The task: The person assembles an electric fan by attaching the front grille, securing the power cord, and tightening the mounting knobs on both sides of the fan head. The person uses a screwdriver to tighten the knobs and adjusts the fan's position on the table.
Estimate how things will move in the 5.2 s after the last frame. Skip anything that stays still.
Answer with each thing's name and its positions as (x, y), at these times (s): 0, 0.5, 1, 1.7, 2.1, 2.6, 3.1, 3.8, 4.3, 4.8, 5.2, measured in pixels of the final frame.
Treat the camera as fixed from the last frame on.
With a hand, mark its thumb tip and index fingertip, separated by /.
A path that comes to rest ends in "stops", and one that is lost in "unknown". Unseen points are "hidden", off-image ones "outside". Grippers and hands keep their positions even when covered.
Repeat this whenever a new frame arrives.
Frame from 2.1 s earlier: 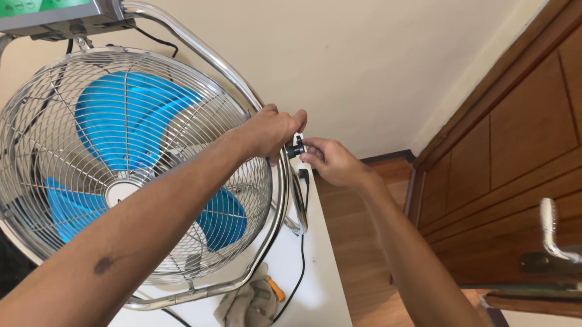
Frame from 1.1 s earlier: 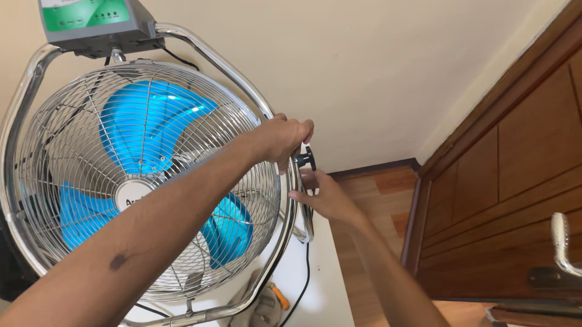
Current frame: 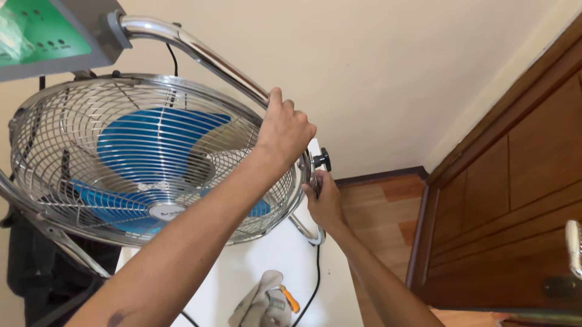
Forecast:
chrome fan with blue blades: (159, 168) (159, 167) (161, 164) (168, 158) (173, 165) (181, 160) (172, 166) (163, 163) stops
left hand: (297, 133)/(295, 138) (295, 137)/(293, 135) (292, 144)/(293, 138) (307, 156)/(302, 149) (311, 149)/(305, 143) (301, 117)/(294, 105) (292, 147)/(283, 111) (290, 138)/(280, 104) (290, 146)/(281, 104) (289, 134)/(280, 103) (288, 137)/(280, 102)
right hand: (303, 185)/(314, 175) (302, 186)/(309, 179) (300, 197)/(311, 187) (306, 191)/(314, 181) (307, 181)/(314, 165) (308, 182)/(316, 170) (316, 183)/(341, 148) (325, 152)/(331, 165) (324, 138)/(330, 164) (325, 158)/(322, 139) (323, 140)/(318, 153)

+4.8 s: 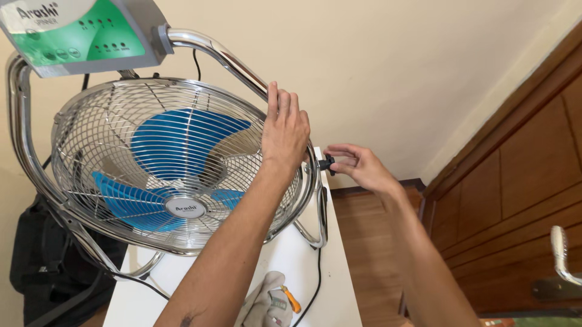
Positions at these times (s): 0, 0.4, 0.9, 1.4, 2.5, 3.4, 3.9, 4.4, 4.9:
chrome fan with blue blades: (180, 170) (178, 167) (176, 169) (176, 176) (178, 184) (182, 172) stops
black mounting knob: (327, 163) (328, 164) (326, 166) (328, 171) (325, 177) (332, 167) stops
left hand: (296, 141)/(289, 112) (296, 144)/(288, 111) (295, 138)/(287, 113) (300, 162)/(288, 114) (300, 166)/(288, 120) (298, 151)/(295, 122) (296, 140)/(294, 123) (293, 146)/(291, 120) (290, 136)/(289, 119)
right hand: (331, 164)/(327, 146) (327, 147)/(322, 160) (326, 151)/(332, 174) (334, 167)/(327, 160) (331, 169)/(332, 156) (334, 178)/(334, 155) (336, 169)/(332, 167) (336, 175)/(340, 142) (328, 153)/(333, 176)

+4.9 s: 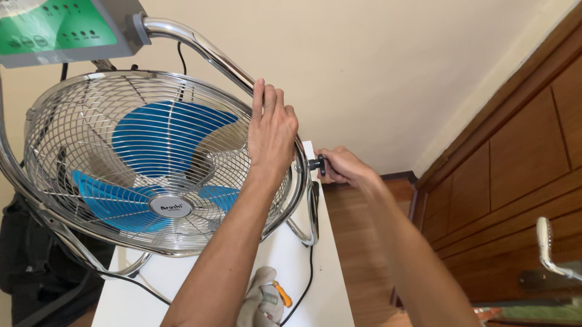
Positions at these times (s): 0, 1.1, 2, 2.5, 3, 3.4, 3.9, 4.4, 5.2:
chrome fan with blue blades: (164, 167) (161, 181) (182, 169) (216, 158) (185, 157) (212, 151) (204, 153) (199, 156) (198, 158)
black mounting knob: hidden hidden hidden hidden hidden (51, 205) (33, 205) (63, 202) (72, 200)
left hand: (278, 129)/(278, 112) (285, 155)/(275, 116) (6, 187)/outside (58, 186)/(44, 167) (44, 197)/(19, 173) (40, 196)/(52, 193) (38, 212)/(33, 199) (71, 188)/(80, 195) (48, 181)/(72, 209)
right hand: (317, 147)/(322, 171) (318, 178)/(344, 161) (304, 188)/(302, 203) (208, 260)/(247, 249) (133, 223)/(143, 217) (115, 216)/(121, 210) (107, 219)/(114, 217) (98, 221)/(106, 218) (97, 223)/(103, 221)

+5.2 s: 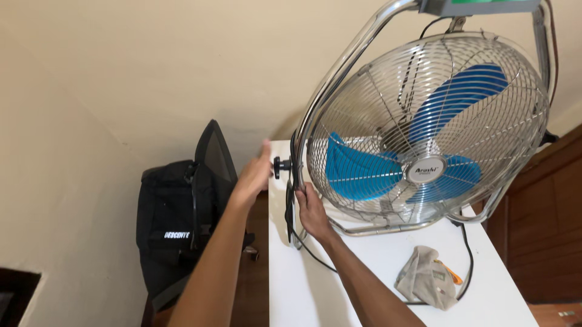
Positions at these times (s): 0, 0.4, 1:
left hand: (267, 147)/(272, 176) (280, 159)/(283, 167) (284, 168)/(284, 159)

